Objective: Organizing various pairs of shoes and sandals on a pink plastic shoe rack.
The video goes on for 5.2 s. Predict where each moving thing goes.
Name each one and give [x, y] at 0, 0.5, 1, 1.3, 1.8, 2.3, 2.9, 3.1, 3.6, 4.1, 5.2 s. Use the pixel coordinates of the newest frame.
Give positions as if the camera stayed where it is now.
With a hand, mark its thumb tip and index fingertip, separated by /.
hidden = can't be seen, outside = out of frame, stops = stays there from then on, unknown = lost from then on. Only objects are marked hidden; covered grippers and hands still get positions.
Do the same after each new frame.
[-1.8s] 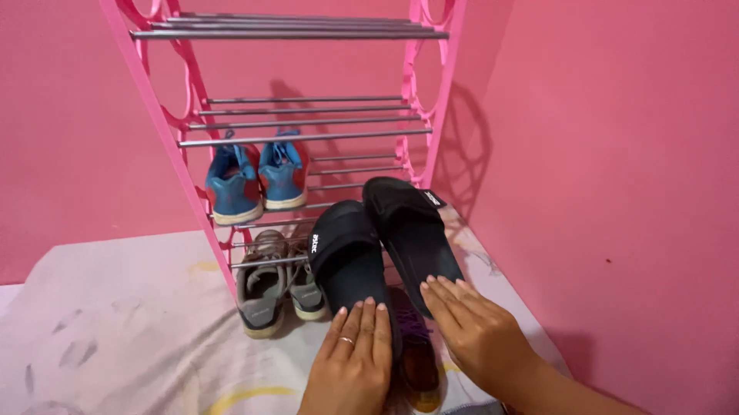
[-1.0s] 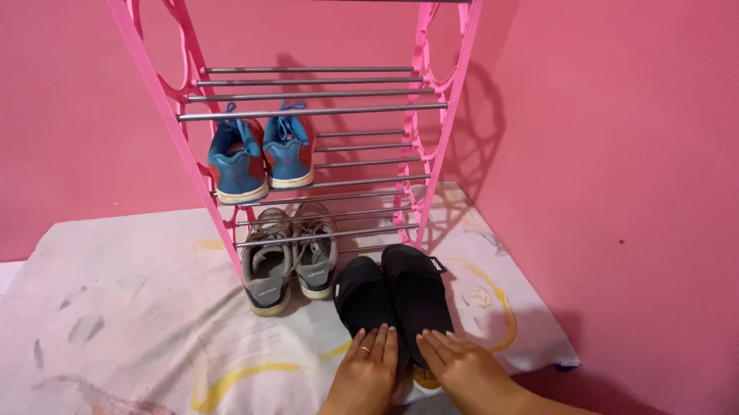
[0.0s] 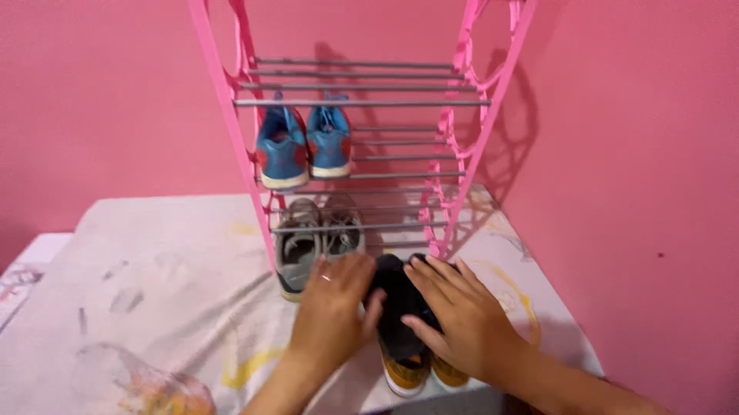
red and blue sneaker: [282, 146] [282, 146] [268, 164] [249, 220] [278, 378] [277, 375] [274, 369] [254, 366] [260, 380] stops
red and blue sneaker: [329, 141] [329, 141] [316, 163] [321, 209] [332, 361] [327, 358] [332, 353] [328, 349] [318, 359] stops
gray sneaker: [298, 244] [298, 244] [298, 244] [298, 244] [298, 244] [298, 244] [298, 244] [298, 244] [298, 244] [298, 244] [299, 265]
gray sneaker: [342, 227] [342, 227] [342, 227] [342, 227] [342, 227] [342, 227] [342, 227] [342, 227] [342, 227] [342, 227] [335, 249]
left hand: [384, 301]/[371, 266] [306, 207]/[290, 172] [307, 209]/[292, 186] [312, 286]/[299, 263] outside outside outside outside/[302, 406] outside/[307, 386] [321, 348]/[314, 306] [314, 306]/[311, 292]
right hand: [409, 321]/[411, 267] [324, 207]/[324, 163] [330, 198]/[331, 177] [351, 259]/[351, 234] outside/[361, 400] outside/[344, 400] outside/[343, 395] outside/[340, 391] [335, 405]/[335, 354] [346, 356]/[345, 309] [358, 286]/[344, 256]

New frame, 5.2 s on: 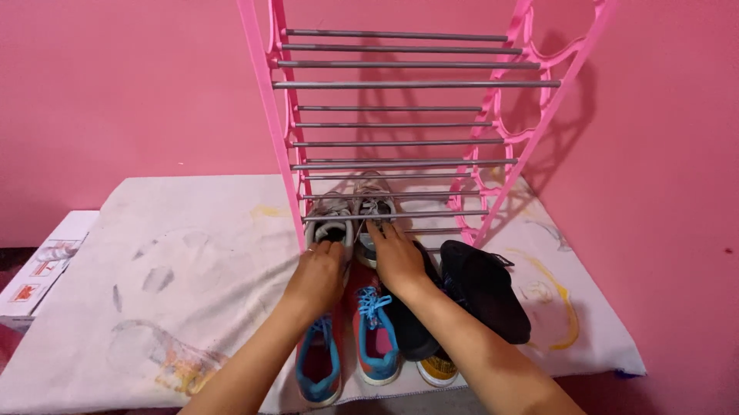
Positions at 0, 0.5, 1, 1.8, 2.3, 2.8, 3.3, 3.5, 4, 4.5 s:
red and blue sneaker: [373, 329] [373, 329] [373, 329] [373, 329] [373, 329] [373, 317] [383, 339] [401, 260] [376, 180] [374, 185]
gray sneaker: [330, 228] [339, 256] [349, 257] [332, 175] [327, 189] stops
left hand: [342, 271]/[339, 256] [357, 290]/[353, 283] [379, 335]/[375, 321] [346, 213]/[345, 198] [351, 271]/[351, 231] [380, 364]/[380, 340] outside/[386, 380] [412, 322]/[406, 293] [384, 218]/[378, 201] [400, 314]/[406, 279]
right hand: [385, 253]/[372, 221] [386, 249]/[372, 217] [383, 251]/[380, 226] [379, 247]/[392, 206] [381, 246]/[391, 206] [389, 252]/[395, 207] [409, 249]/[392, 210] [400, 250]/[393, 217] [403, 249]/[403, 208] [403, 251]/[406, 205]

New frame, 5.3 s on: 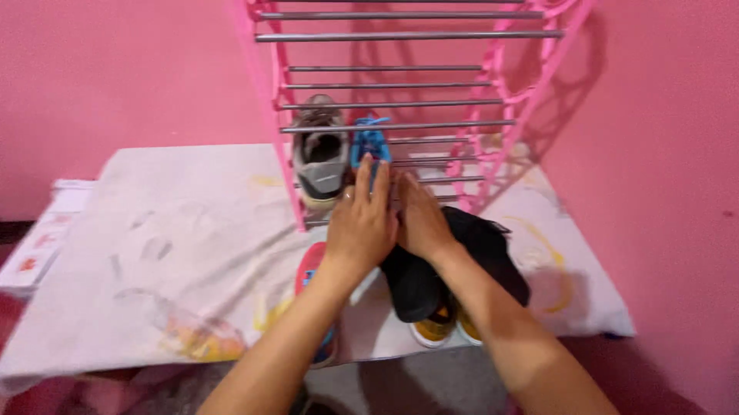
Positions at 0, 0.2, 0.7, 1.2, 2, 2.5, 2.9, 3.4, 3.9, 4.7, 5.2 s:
red and blue sneaker: [369, 145] [370, 139] [367, 246] [370, 285] stops
gray sneaker: [372, 191] [372, 191] [372, 191] [372, 191] [369, 175] [365, 183] [367, 196] [377, 239] [399, 213] [370, 137] [370, 146]
left hand: [391, 214]/[380, 162] [386, 195]/[382, 166] [376, 295]/[375, 275] [379, 331]/[380, 316] [377, 226]/[366, 191] [369, 227]/[367, 204] [372, 233]/[365, 216] [390, 282]/[385, 260] [402, 288]/[403, 268] [384, 171]/[380, 162] [407, 286]/[393, 238]
right hand: [389, 220]/[393, 175] [387, 220]/[398, 175] [411, 218]/[390, 176] [409, 230]/[394, 178] [405, 234]/[401, 179] [405, 236]/[401, 179] [406, 235]/[402, 180] [411, 232]/[398, 181] [406, 224]/[418, 175] [405, 239]/[421, 176] [400, 237]/[419, 175]

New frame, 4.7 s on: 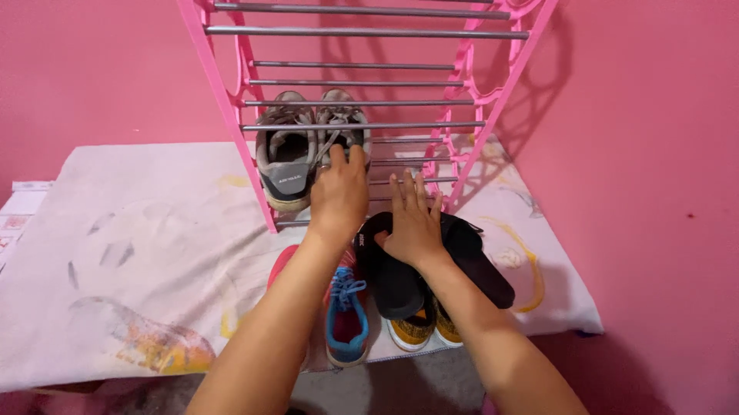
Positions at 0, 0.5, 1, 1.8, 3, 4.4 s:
black slide sandal: [391, 277] [391, 277] [391, 277] [391, 277] [386, 265] [394, 84]
left hand: [358, 170]/[354, 161] [382, 288]/[367, 239] [375, 285]/[364, 254] [372, 286]/[363, 256] [394, 328]/[391, 283] [409, 147]/[414, 125]
right hand: [381, 239]/[397, 175] [376, 237]/[394, 174] [379, 234]/[397, 176] [375, 232]/[397, 174] [433, 288]/[438, 248] [431, 294]/[439, 249]

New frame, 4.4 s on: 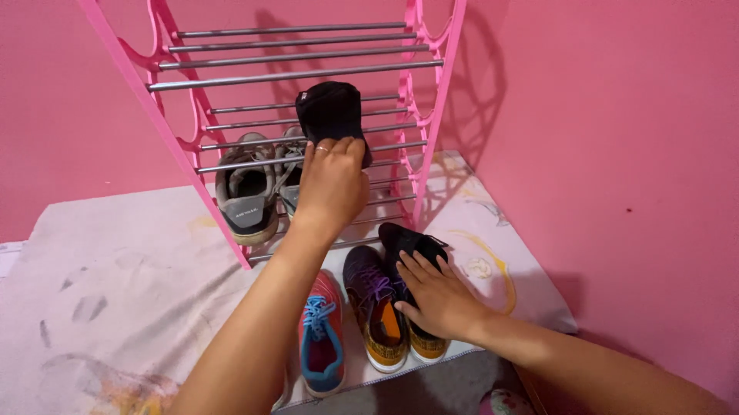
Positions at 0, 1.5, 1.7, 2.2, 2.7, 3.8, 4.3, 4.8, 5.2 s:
red and blue sneaker: [321, 332] [321, 332] [306, 351] [341, 337] [422, 168] [393, 115] stops
left hand: [356, 173]/[358, 152] [306, 276]/[300, 240] [305, 284]/[303, 249] [285, 269]/[279, 239] [295, 272]/[292, 244] [323, 275]/[311, 221] [326, 274]/[309, 214] [336, 262]/[324, 202] [353, 175]/[349, 127]
right hand: [399, 309]/[404, 264] outside/[331, 373] [332, 401]/[322, 364] [429, 381]/[394, 339] [455, 219]/[448, 189] [381, 230]/[399, 169] [376, 232]/[396, 168] [368, 234]/[386, 170] [372, 252]/[383, 195]

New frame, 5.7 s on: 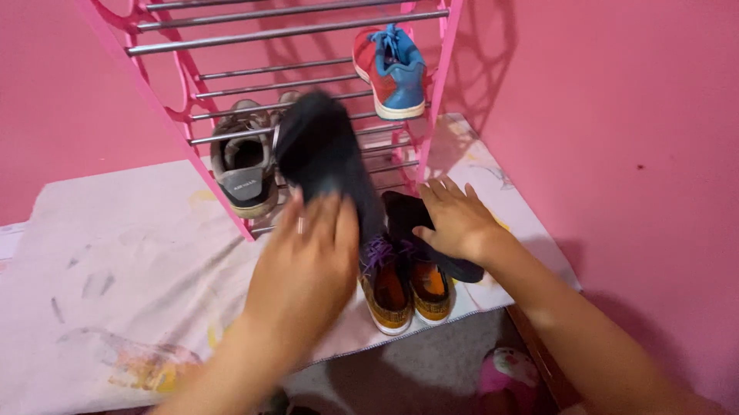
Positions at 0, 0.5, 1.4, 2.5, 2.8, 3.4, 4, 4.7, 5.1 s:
black slide sandal: [326, 161] [368, 249] [363, 262] [363, 262] [363, 262] [363, 262] [363, 262] [346, 251] [337, 253]
red and blue sneaker: [264, 355] [264, 355] [264, 355] [315, 171] [326, 81] [336, 72] [336, 85] stops
left hand: [341, 243]/[343, 203] [390, 306]/[385, 279] [332, 321]/[317, 303] [356, 267]/[338, 246] [366, 138]/[356, 119] [360, 116]/[350, 75] [393, 316]/[376, 267] [377, 318]/[377, 270] [354, 313]/[361, 273]
right hand: [418, 234]/[425, 183] [402, 226]/[407, 192] [382, 259]/[375, 212] [380, 258]/[371, 217] [383, 259]/[371, 215] [385, 257]/[371, 216] [377, 253]/[368, 212] [379, 262]/[386, 226] [387, 253]/[387, 218]

